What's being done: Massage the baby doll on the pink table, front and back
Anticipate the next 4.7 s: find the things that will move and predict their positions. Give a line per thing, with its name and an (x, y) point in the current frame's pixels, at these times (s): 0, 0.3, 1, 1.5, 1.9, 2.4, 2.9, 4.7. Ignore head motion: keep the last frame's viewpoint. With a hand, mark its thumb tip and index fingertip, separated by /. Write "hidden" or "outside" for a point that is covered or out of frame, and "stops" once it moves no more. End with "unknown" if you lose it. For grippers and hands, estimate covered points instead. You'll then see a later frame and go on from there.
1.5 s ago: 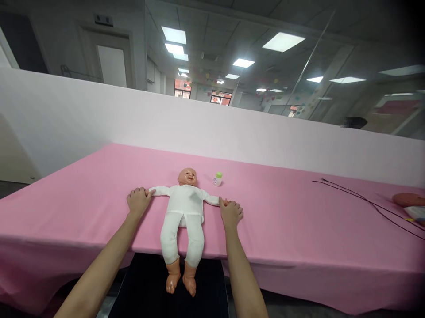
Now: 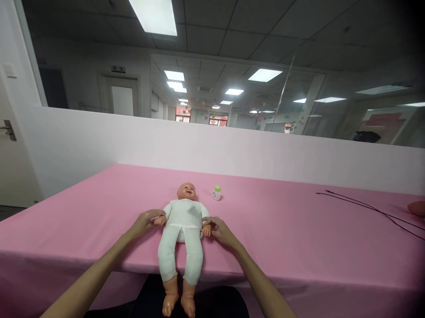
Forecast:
right hand: (207, 229)/(205, 223) (207, 216)/(205, 212) (204, 203)/(203, 199) (203, 211)/(202, 208) (203, 199)/(205, 207) (204, 212)/(206, 214) (203, 201)/(203, 209) (221, 203)/(228, 202)

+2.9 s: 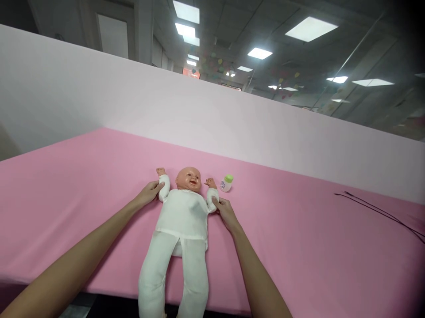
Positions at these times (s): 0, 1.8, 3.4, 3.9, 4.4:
left hand: (167, 182)/(164, 191) (145, 185)/(139, 173) (207, 174)/(225, 180) (196, 211)/(225, 208) (192, 210)/(191, 195)
right hand: (211, 196)/(209, 205) (234, 200)/(241, 197) unknown

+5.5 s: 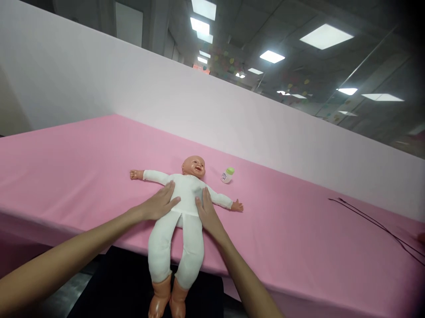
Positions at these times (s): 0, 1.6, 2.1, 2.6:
left hand: (180, 197)/(173, 183) (173, 248)/(181, 225) unknown
right hand: (196, 196)/(204, 188) (204, 191)/(203, 186) (237, 200)/(237, 211) (239, 198)/(238, 203)

